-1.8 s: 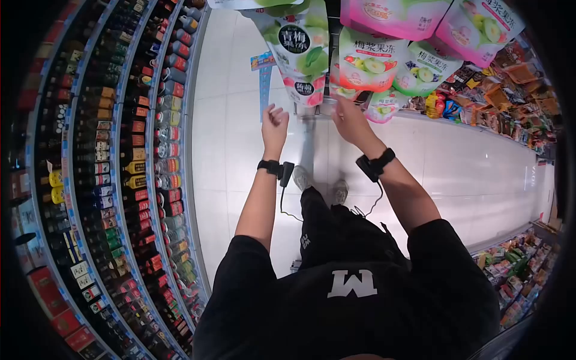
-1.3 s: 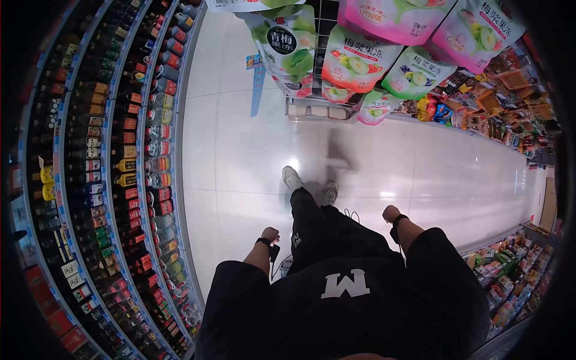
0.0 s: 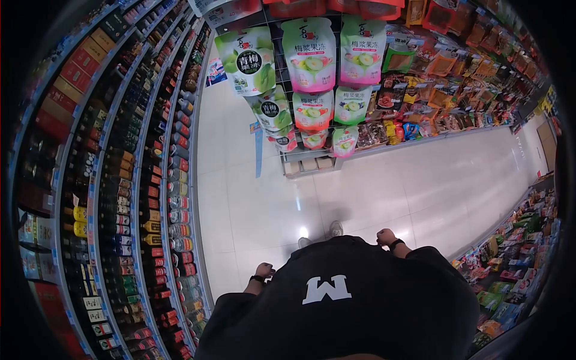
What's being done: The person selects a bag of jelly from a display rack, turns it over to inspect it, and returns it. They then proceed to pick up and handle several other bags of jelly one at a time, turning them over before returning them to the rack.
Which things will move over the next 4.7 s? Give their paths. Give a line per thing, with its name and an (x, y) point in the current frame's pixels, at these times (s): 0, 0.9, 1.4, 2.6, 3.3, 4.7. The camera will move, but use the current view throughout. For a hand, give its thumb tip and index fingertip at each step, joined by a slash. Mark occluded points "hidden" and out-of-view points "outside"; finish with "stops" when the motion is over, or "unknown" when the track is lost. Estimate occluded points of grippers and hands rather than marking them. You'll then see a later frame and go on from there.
green and red plum jelly bag: (297, 5) (297, 5) (297, 5) outside outside (302, 5)
left hand: (272, 264)/(273, 266) (287, 256)/(287, 259) (163, 247)/(159, 247) outside outside outside
right hand: (377, 235)/(376, 239) (395, 211)/(393, 216) (457, 137)/(455, 136) outside outside outside

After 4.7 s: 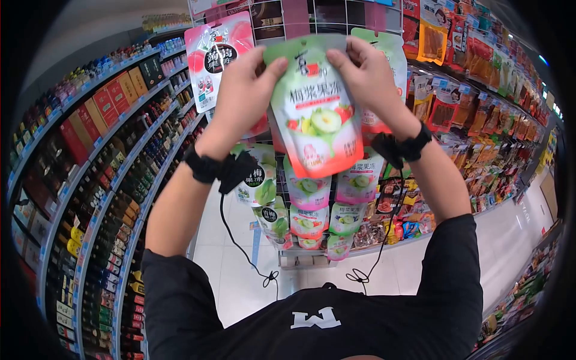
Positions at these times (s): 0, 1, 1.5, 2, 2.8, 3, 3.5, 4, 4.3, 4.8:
green and red plum jelly bag: (315, 108) (318, 216) (320, 221) (325, 218) (322, 211) (320, 201) (321, 155) (320, 103) (313, 57) (302, 43)
green and red plum jelly bag: hidden hidden hidden hidden hidden hidden hidden hidden (323, 120) (311, 104)
left hand: (285, 63)/(278, 66) (284, 213)/(291, 193) (293, 213)/(297, 198) (308, 212)/(310, 196) (299, 180)/(307, 182) (295, 166)/(302, 167) (288, 109)/(284, 118) (290, 48)/(287, 51) (284, 4)/(282, 13) outside/(282, 3)
right hand: (331, 56)/(333, 55) (327, 180)/(327, 175) (329, 182)/(326, 178) (338, 181)/(337, 178) (339, 180)/(337, 179) (340, 167)/(337, 161) (339, 110)/(345, 123) (331, 45)/(329, 58) (319, 3)/(318, 15) outside/(312, 4)

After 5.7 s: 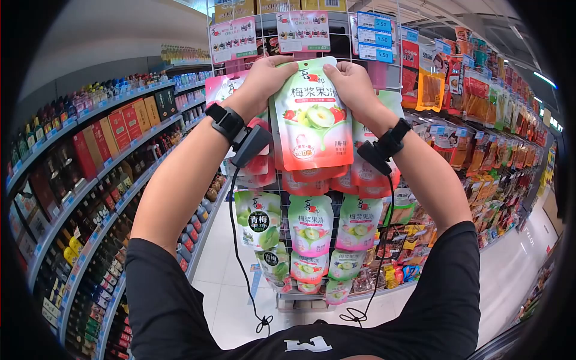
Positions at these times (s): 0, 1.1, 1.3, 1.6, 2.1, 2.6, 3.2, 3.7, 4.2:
green and red plum jelly bag: (312, 114) (319, 121) (313, 115) (316, 102) (314, 99) (314, 100) (314, 108) (311, 119) (312, 119)
green and red plum jelly bag: (317, 175) (320, 182) (321, 176) (319, 164) (319, 161) (322, 162) (324, 167) (316, 179) (315, 180)
left hand: (299, 66)/(296, 64) (301, 72)/(300, 75) (298, 69)/(300, 71) (306, 61)/(309, 64) (301, 57)/(305, 63) (300, 49)/(306, 61) (304, 58)/(308, 64) (302, 68)/(294, 69) (301, 78)/(287, 71)
right hand: (326, 67)/(324, 76) (329, 71)/(327, 81) (326, 66)/(325, 74) (327, 56)/(325, 65) (324, 53)/(323, 62) (323, 52)/(323, 60) (324, 61)/(324, 68) (325, 75)/(325, 84) (324, 78)/(323, 85)

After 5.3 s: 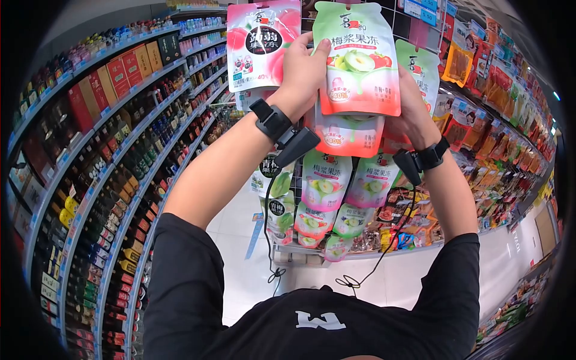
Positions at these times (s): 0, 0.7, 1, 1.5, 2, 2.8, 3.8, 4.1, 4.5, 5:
green and red plum jelly bag: (356, 59) (361, 59) (372, 56) (374, 47) (381, 7) (376, 51) (393, 55) stops
green and red plum jelly bag: (349, 131) (358, 139) (359, 138) (364, 131) (365, 128) (346, 116) (358, 119) (360, 122) (359, 121) (350, 120)
left hand: (328, 41)/(325, 36) (333, 81)/(334, 52) (342, 50)/(339, 42) (346, 21)/(337, 17) outside (311, 18)/(321, 12) (339, 18)/(335, 8) (341, 11)/(348, 15) (343, 5)/(353, 15) (343, 9)/(345, 14)
right hand: (380, 67)/(369, 55) (387, 81)/(379, 71) (390, 80)/(379, 69) (397, 76)/(384, 69) (392, 89)/(391, 81) (372, 31)/(363, 27) (380, 26)/(369, 22) (380, 27)/(369, 22) (378, 24)/(366, 22) (369, 20)/(360, 17)

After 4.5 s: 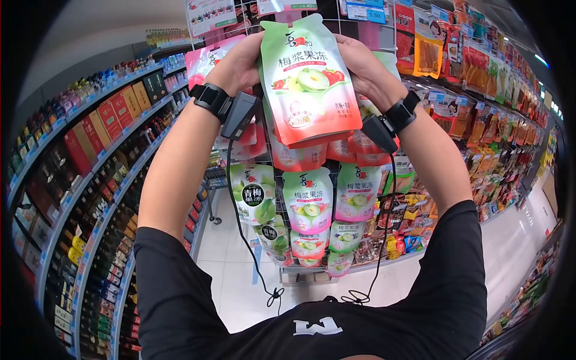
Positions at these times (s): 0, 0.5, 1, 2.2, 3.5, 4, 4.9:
green and red plum jelly bag: (319, 141) (311, 142) (313, 144) (307, 139) (309, 148) (317, 138) (317, 145)
left hand: (281, 31)/(294, 37) (282, 34)/(289, 37) (286, 36)/(293, 38) (280, 23)/(292, 30) (289, 40)/(293, 36) stops
right hand: (319, 40)/(310, 40) (309, 38)/(303, 37) (306, 39)/(300, 40) (307, 25)/(307, 19) (307, 39)/(301, 44) (310, 29)/(310, 37) (309, 37)/(313, 45)

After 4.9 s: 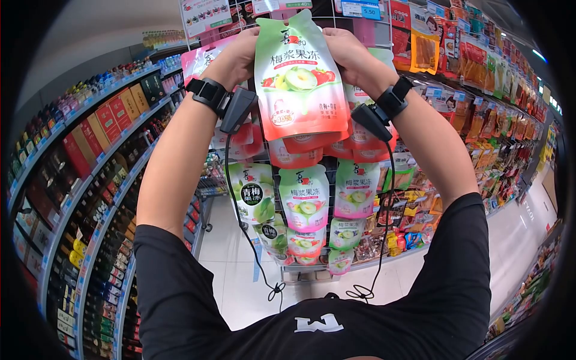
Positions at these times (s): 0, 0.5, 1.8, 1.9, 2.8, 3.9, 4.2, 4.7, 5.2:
green and red plum jelly bag: (313, 142) (313, 145) (302, 142) stops
green and red plum jelly bag: hidden hidden hidden hidden (313, 205) (348, 209) (347, 210) (341, 215) (346, 213)
green and red plum jelly bag: (296, 157) (296, 157) (296, 157) (296, 157) (296, 157) (342, 140) (337, 134) (349, 126) (331, 117)
left hand: (284, 35)/(289, 35) (286, 41)/(287, 36) (272, 125)/(268, 108) (275, 135)/(266, 112) (299, 199)/(291, 184) (287, 155)/(293, 151) (279, 165)/(290, 158) (282, 170)/(296, 163) (274, 172)/(286, 165)
right hand: (303, 35)/(307, 43) (305, 38)/(304, 45) (326, 85)/(319, 86) (328, 90)/(321, 94) (321, 193)/(319, 189) (354, 200)/(350, 197) (351, 203)/(345, 199) (346, 206)/(342, 203) (351, 206)/(346, 203)

